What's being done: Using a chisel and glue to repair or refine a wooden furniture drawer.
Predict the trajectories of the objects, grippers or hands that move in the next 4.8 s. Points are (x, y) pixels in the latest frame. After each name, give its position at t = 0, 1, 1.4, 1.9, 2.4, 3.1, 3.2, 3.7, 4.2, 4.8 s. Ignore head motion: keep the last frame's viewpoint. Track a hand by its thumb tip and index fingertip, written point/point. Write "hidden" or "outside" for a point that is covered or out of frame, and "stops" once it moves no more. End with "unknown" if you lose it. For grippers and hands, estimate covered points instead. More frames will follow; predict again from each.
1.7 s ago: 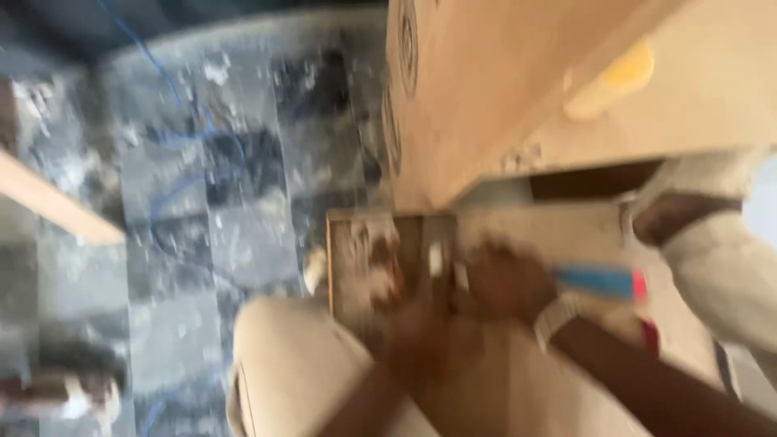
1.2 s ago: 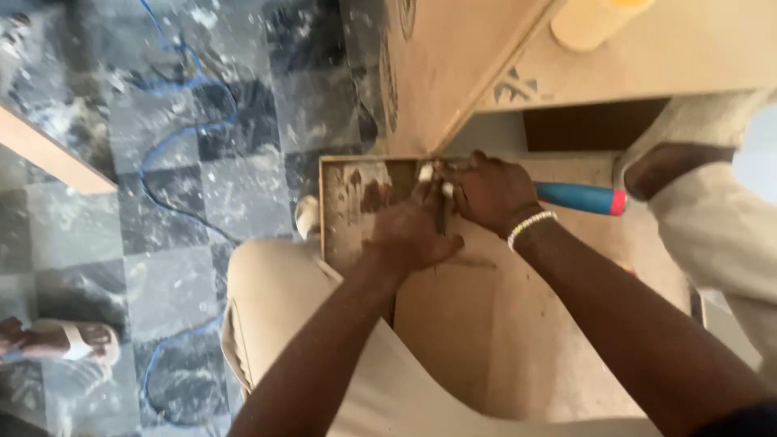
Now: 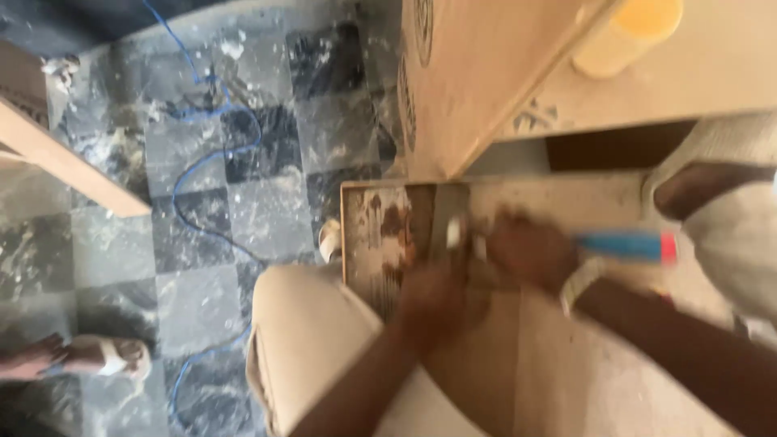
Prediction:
chisel with blue and red handle: (561, 243) (548, 211) (545, 251) (542, 267) (553, 251) (557, 188) (563, 221) (565, 220) (578, 211) (568, 246)
left hand: (481, 251)/(464, 183) (460, 268)/(452, 213) (462, 325)/(449, 242) (458, 257)/(452, 188) (462, 330)/(453, 247) (467, 246)/(462, 173) (469, 268)/(465, 184) (476, 277)/(471, 204) (484, 264)/(482, 186) (478, 271)/(467, 201)
right hand: (488, 244)/(466, 211) (477, 226)/(456, 194) (476, 267)/(446, 242) (470, 286)/(449, 254) (484, 267)/(455, 237) (486, 198)/(466, 174) (489, 227)/(474, 198) (490, 225)/(475, 197) (503, 214)/(483, 186) (499, 247)/(481, 228)

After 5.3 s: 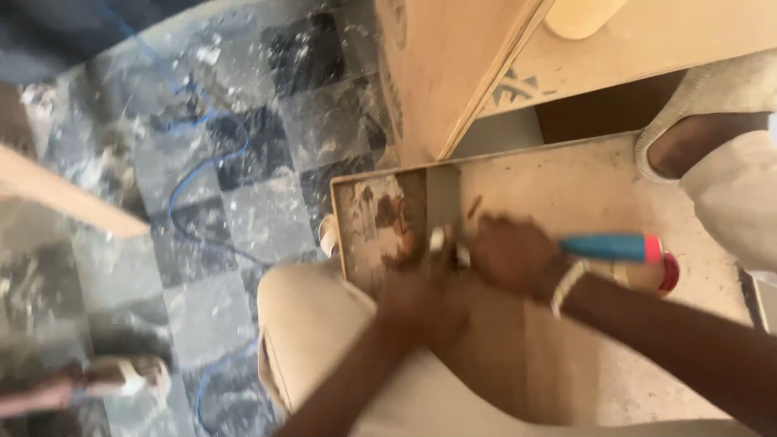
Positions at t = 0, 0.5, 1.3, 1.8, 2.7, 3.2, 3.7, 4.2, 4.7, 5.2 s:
chisel with blue and red handle: (549, 245) (559, 246) (543, 184) (539, 177) (584, 279) (527, 225) (520, 174) (515, 172) (515, 180) (522, 222)
left hand: (461, 318)/(443, 232) (470, 322)/(454, 242) (460, 246)/(445, 178) (451, 236)/(448, 182) (458, 351)/(446, 277) (454, 303)/(445, 232) (452, 259)/(437, 188) (442, 260)/(431, 181) (457, 265)/(438, 181) (463, 294)/(441, 210)
right hand: (474, 255)/(448, 230) (484, 254)/(472, 236) (469, 197)/(448, 170) (465, 192)/(447, 166) (508, 294)/(465, 281) (479, 239)/(470, 214) (478, 202)/(451, 173) (490, 197)/(443, 176) (491, 209)/(443, 188) (492, 244)/(455, 204)

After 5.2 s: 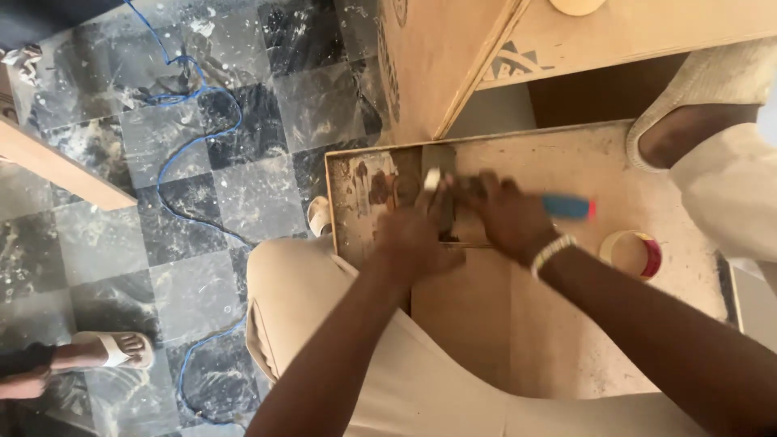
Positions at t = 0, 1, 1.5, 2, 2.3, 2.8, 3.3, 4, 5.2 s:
chisel with blue and red handle: (515, 198) (523, 232) (520, 194) (514, 177) (515, 207) (504, 217) (511, 221) (513, 171) (517, 188)
left hand: (461, 262)/(442, 186) (458, 309)/(441, 232) (457, 263)/(443, 180) (440, 223)/(435, 163) (468, 302)/(462, 260) (405, 243)/(396, 219) (438, 221)/(370, 175) (440, 169)/(366, 104) (462, 233)/(447, 181)
right hand: (487, 220)/(454, 182) (491, 246)/(449, 232) (495, 215)/(467, 189) (488, 192)/(455, 172) (489, 225)/(446, 197) (480, 225)/(438, 200) (481, 238)/(443, 217) (484, 187)/(449, 169) (480, 200)/(460, 188)

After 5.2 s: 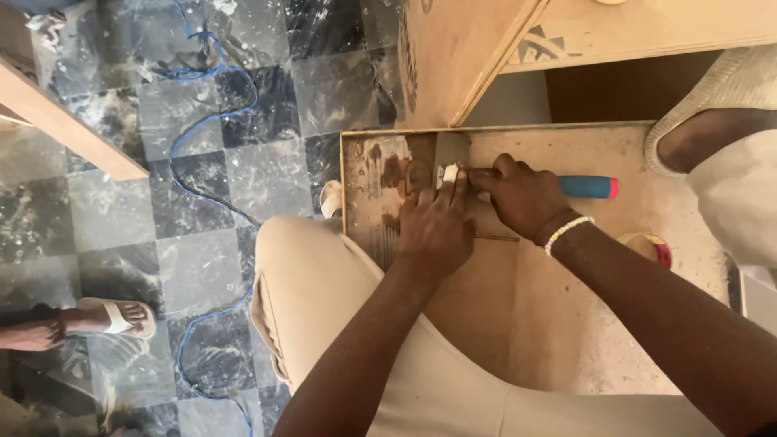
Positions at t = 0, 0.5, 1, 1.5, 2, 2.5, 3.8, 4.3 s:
chisel with blue and red handle: (529, 183) (520, 174) (536, 212) (528, 208) (533, 225) (551, 214) (563, 230) (563, 201)
left hand: (470, 225)/(459, 172) (453, 224)/(451, 164) (454, 262)/(461, 198) (461, 267)/(456, 200) (463, 270)/(456, 205) (477, 263)/(463, 195) (499, 284)/(465, 205) (502, 245)/(463, 172)
right hand: (490, 194)/(472, 180) (495, 183)/(455, 156) (501, 228)/(482, 200) (495, 218)/(459, 194) (501, 226)/(467, 207) (499, 197)/(484, 189) (488, 230)/(478, 199) (488, 202)/(485, 174)

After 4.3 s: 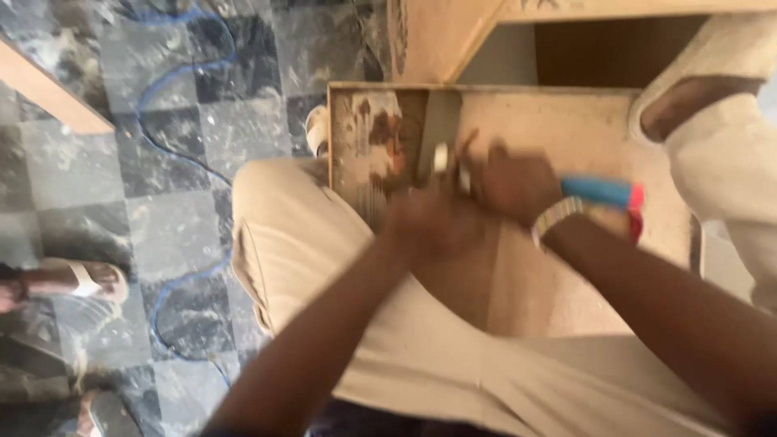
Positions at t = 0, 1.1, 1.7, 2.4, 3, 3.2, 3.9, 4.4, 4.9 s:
chisel with blue and red handle: (544, 181) (542, 185) (555, 217) (555, 178) (548, 175) (546, 150) (551, 211) (554, 219) (545, 221)
left hand: (487, 224)/(449, 153) (494, 230)/(452, 153) (486, 291)/(453, 205) (490, 262)/(452, 177) (477, 250)/(450, 175) (463, 216)/(441, 145) (472, 270)/(449, 178) (462, 214)/(447, 137) (462, 237)/(451, 151)
right hand: (472, 185)/(469, 157) (482, 193)/(464, 156) (491, 230)/(469, 204) (477, 212)/(465, 190) (485, 189)/(461, 165) (484, 163)/(452, 140) (485, 214)/(459, 194) (488, 218)/(461, 196) (485, 230)/(457, 207)

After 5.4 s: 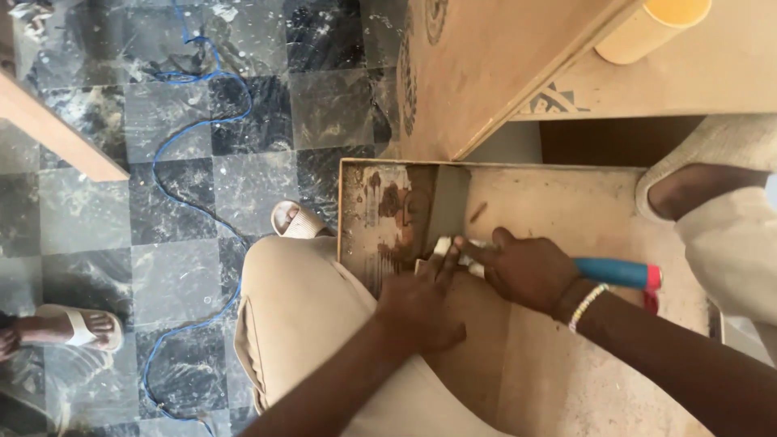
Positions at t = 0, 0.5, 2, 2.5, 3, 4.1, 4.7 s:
chisel with blue and red handle: (552, 265) (548, 242) (548, 199) (551, 184) (559, 201) (545, 198) (770, 334)
left hand: (463, 312)/(449, 228) (462, 287)/(451, 208) (458, 245)/(455, 172) (460, 245)/(454, 168) (478, 254)/(466, 174) (462, 251)/(449, 180) (545, 349)/(508, 245)
right hand: (493, 264)/(464, 238) (482, 240)/(462, 211) (483, 202)/(462, 170) (483, 187)/(463, 160) (489, 204)/(476, 176) (478, 195)/(460, 164) (705, 322)/(632, 293)

